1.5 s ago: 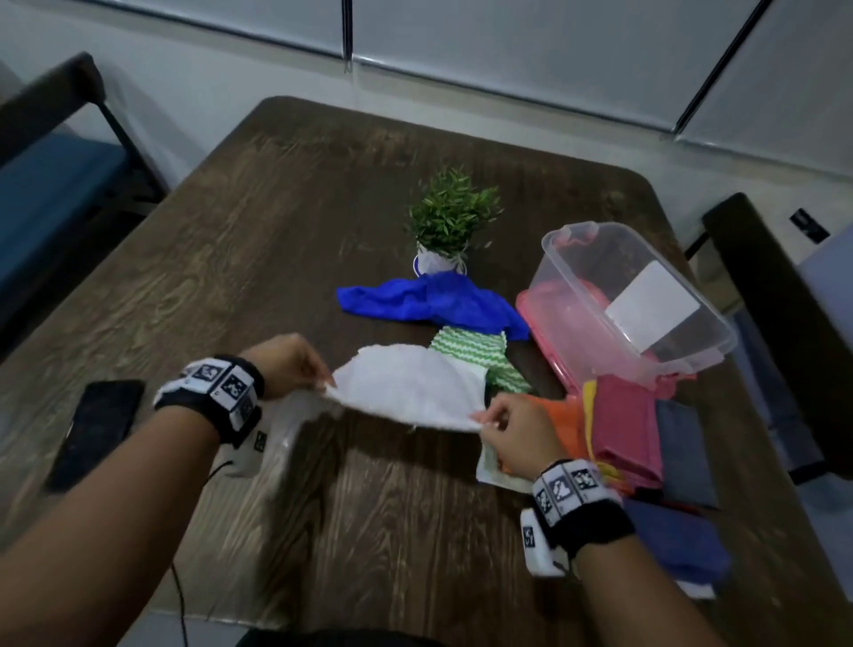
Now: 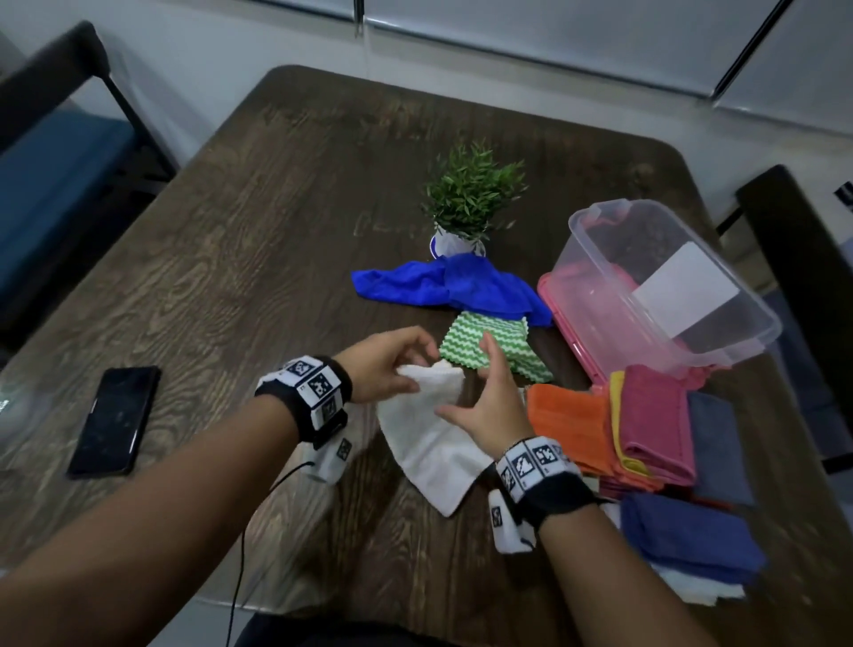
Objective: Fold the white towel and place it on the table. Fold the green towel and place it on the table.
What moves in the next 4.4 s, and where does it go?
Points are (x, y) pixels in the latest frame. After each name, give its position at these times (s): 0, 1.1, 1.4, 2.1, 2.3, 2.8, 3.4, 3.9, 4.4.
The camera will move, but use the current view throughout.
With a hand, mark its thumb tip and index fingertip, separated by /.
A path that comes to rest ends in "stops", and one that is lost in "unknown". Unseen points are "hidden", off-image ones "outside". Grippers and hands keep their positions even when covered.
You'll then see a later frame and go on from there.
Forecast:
white towel: (429, 434) (424, 447) (416, 452) (414, 472) (435, 469) (560, 415) (594, 417) (591, 424) (603, 419)
green zigzag towel: (490, 344) (490, 344) (490, 344) (490, 344) (490, 344) (490, 344) (490, 344) (486, 353) (466, 382)
left hand: (418, 392)/(431, 359) (399, 464)/(392, 458) (404, 454)/(374, 460) (404, 465)/(386, 454) (429, 457)/(418, 451) (539, 417)/(534, 390) (507, 381)/(508, 378) (458, 388)/(455, 384) (437, 416)/(428, 405)
right hand: (437, 408)/(482, 335) (445, 439)/(454, 416) (442, 451)/(440, 419) (433, 466)/(446, 444) (444, 466)/(451, 436) (581, 409)/(625, 368) (536, 401)/(541, 371) (531, 409)/(538, 372) (532, 402)/(533, 360)

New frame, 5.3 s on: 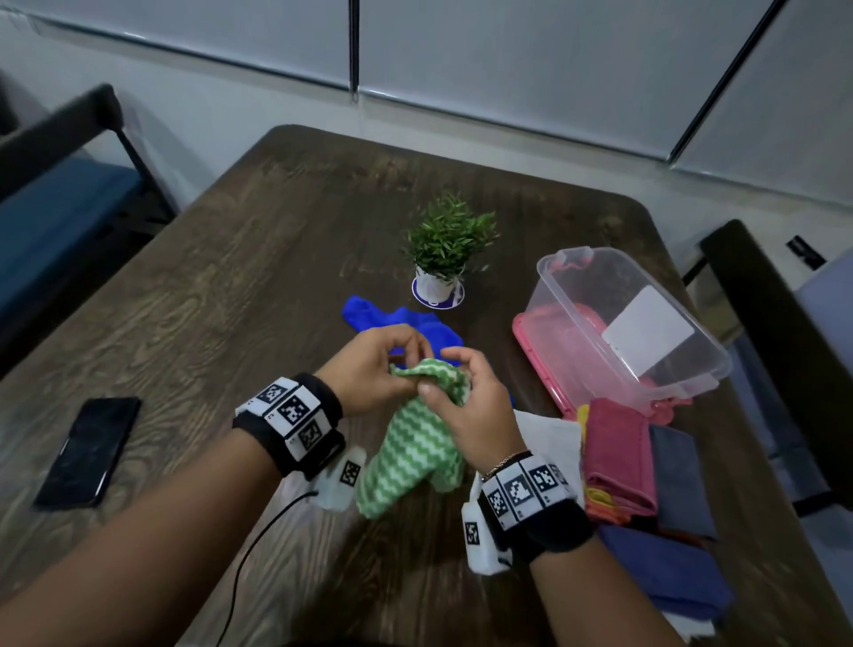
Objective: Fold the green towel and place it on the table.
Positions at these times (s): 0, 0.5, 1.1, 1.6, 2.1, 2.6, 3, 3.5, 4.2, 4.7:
green zigzag towel: (416, 438) (417, 389) (409, 423) (406, 482) (404, 497) (395, 481) (377, 458) (376, 470) (376, 479) (371, 482)
left hand: (426, 381)/(408, 372) (442, 345)/(447, 342) (358, 367)/(355, 368) (358, 408)/(363, 405) (336, 479)/(344, 475) (320, 414)/(327, 416) (299, 400)/(314, 408) (318, 410)/(329, 407) (296, 486)/(305, 484) (322, 441)/(315, 413)
right hand: (425, 387)/(439, 360) (456, 384)/(451, 348) (481, 412)/(485, 419) (471, 435)/(471, 431) (477, 498)/(463, 499) (474, 461)/(466, 459) (467, 453)/(457, 443) (455, 441)/(449, 438) (445, 509)/(436, 509) (433, 483)/(428, 449)

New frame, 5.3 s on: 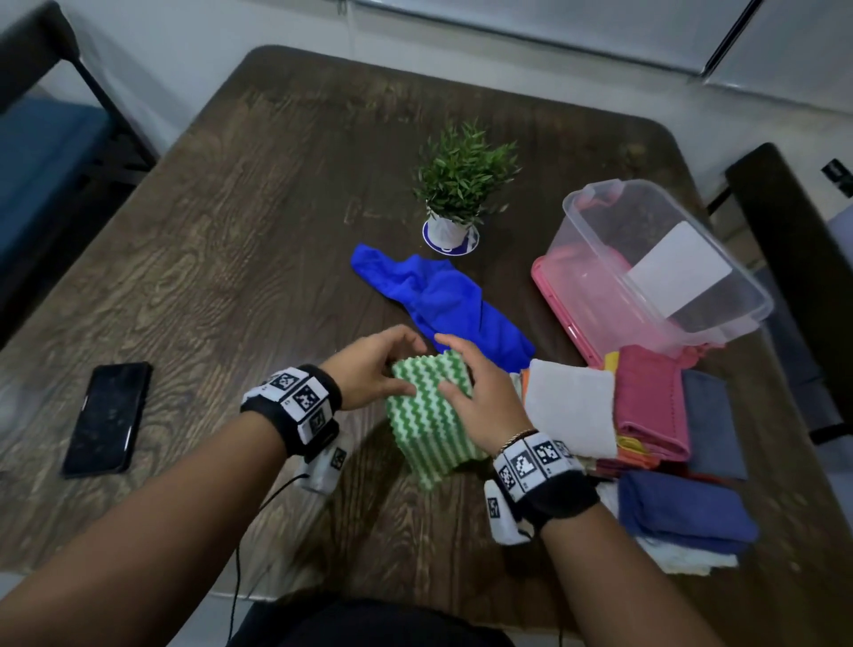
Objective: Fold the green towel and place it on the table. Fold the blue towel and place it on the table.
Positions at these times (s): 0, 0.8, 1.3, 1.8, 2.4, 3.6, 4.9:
green zigzag towel: (429, 416) (451, 343) (437, 413) (431, 415) (442, 392) (605, 394) (606, 426)
bright blue towel: (445, 303) (445, 303) (445, 303) (445, 303) (445, 303) (445, 303) (452, 334)
left hand: (418, 390)/(424, 354) (418, 280)/(424, 277) (402, 454)/(404, 446) (405, 425)/(390, 424) (412, 392)/(402, 391) (558, 403)/(542, 384) (462, 307)/(462, 306)
right hand: (438, 383)/(434, 339) (490, 306)/(502, 306) (457, 460)/(452, 461) (443, 452)/(455, 409) (473, 401)/(469, 401) (600, 407)/(600, 377) (476, 349)/(507, 294)

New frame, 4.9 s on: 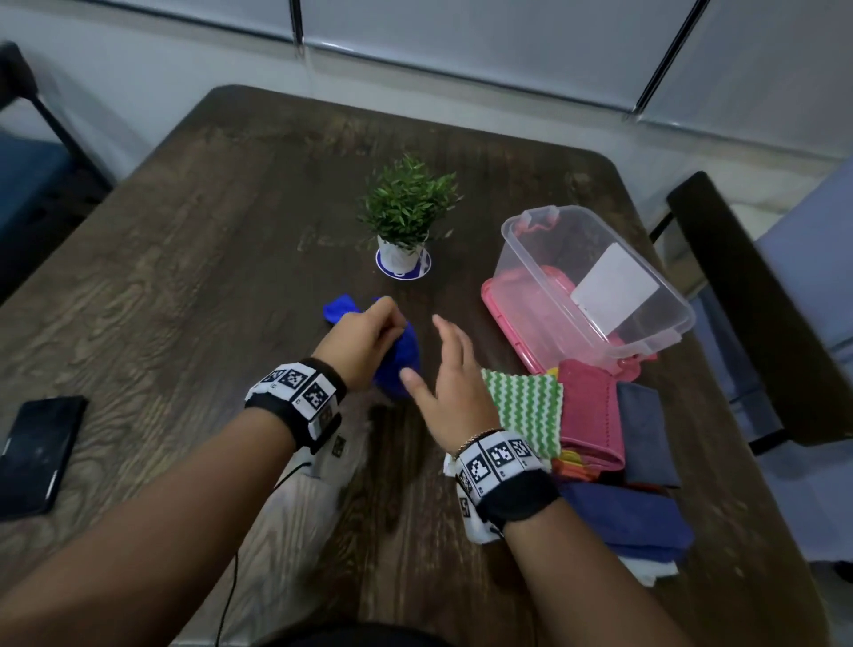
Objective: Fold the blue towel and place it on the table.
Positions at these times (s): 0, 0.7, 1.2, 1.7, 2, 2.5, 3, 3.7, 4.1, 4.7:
bright blue towel: (392, 355) (387, 383) (376, 361) (405, 320) (415, 170) (370, 379) (349, 507) (383, 302) (360, 451) (371, 413)
left hand: (396, 328)/(396, 327) (314, 352)/(330, 339) (355, 269)/(339, 270) (306, 188)/(306, 193) outside (296, 424)/(274, 433) (265, 442)/(273, 443) (259, 247)/(273, 253) (290, 480)/(283, 489) (297, 349)/(287, 344)
right hand: (406, 368)/(436, 314) (455, 338)/(450, 341) (454, 338)/(462, 339) (526, 208)/(518, 210) (585, 85)/(582, 69) (438, 438)/(443, 458) (438, 435)/(437, 438) (496, 321)/(490, 322) (437, 510)/(440, 518) (456, 349)/(457, 334)

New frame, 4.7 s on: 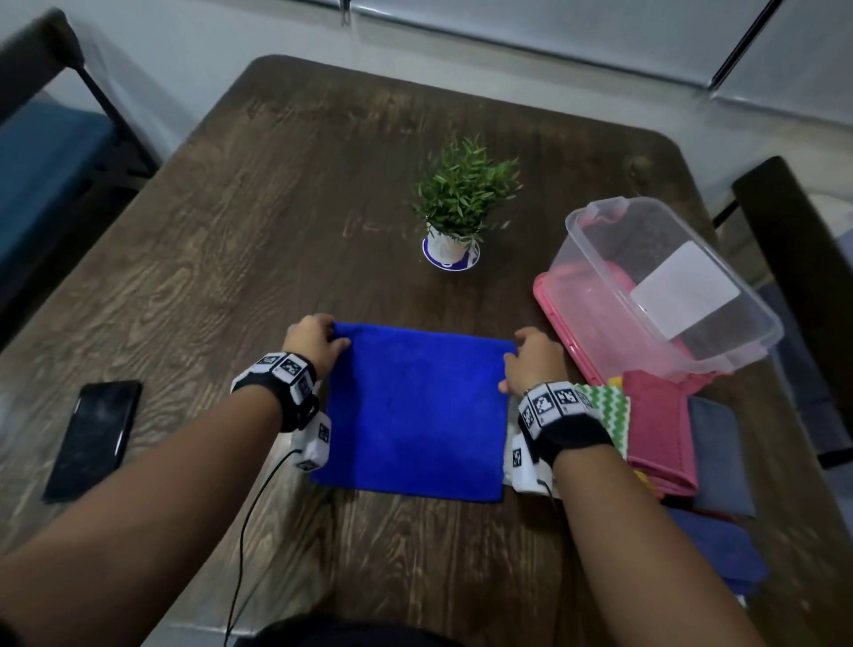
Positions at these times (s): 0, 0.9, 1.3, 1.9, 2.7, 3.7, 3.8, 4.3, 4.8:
bright blue towel: (417, 411) (420, 419) (409, 454) (402, 479) (406, 423) (422, 466) (411, 467) (397, 458) (466, 432)
left hand: (347, 344)/(336, 337) (364, 384)/(365, 375) (341, 365)/(345, 358) (317, 501)/(327, 492) (334, 453)/(337, 431) (404, 426)/(409, 443) (396, 404)/(402, 433) (366, 431)/(359, 426) (454, 435)/(461, 414)
right hand: (514, 352)/(514, 336) (502, 428)/(491, 419) (508, 387)/(505, 387) (492, 524)/(486, 515) (455, 482)/(457, 457) (458, 449)/(472, 449) (424, 446)/(439, 438) (412, 462)/(434, 461) (490, 423)/(518, 385)

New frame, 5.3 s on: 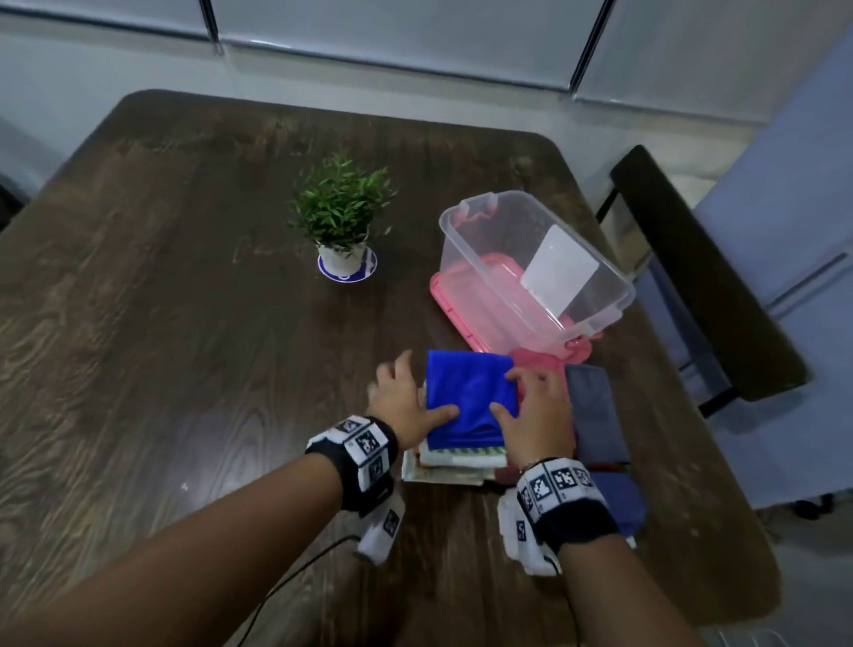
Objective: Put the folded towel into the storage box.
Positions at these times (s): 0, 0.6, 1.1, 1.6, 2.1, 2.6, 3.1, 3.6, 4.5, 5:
white towel: (461, 460) (461, 460) (461, 460) (461, 460) (461, 460) (461, 460) (478, 473) (467, 469) (311, 363) (311, 341)
green zigzag towel: (469, 451) (469, 451) (469, 451) (469, 451) (469, 451) (469, 451) (479, 462) (465, 462) (376, 387) (326, 345)
bright blue towel: (469, 398) (471, 409) (472, 412) (450, 411) (433, 410) (463, 407) (475, 400) (469, 403) (297, 294) (285, 290)
clear plastic storage box: (529, 271) (530, 271) (552, 226) (343, 251) (245, 356) (237, 362) (237, 362) (237, 362) (237, 362) (262, 379)
orange towel: hidden hidden hidden hidden hidden hidden (440, 396) (430, 397) (292, 376) (297, 355)
left hand: (451, 406)/(412, 358) (480, 426)/(486, 386) (483, 368)/(491, 331) (391, 349)/(409, 343) (310, 392)/(332, 370) (424, 398)/(420, 399) (477, 418)/(449, 402) (468, 377)/(432, 384) (302, 308)/(306, 307) (275, 299)/(290, 304)
right hand: (494, 403)/(504, 380) (573, 314)/(590, 336) (606, 300)/(613, 292) (486, 294)/(496, 278) (453, 383)/(450, 360) (469, 415)/(472, 389) (485, 419)/(486, 385) (477, 419)/(479, 381) (352, 290)/(359, 293) (382, 358)/(382, 347)

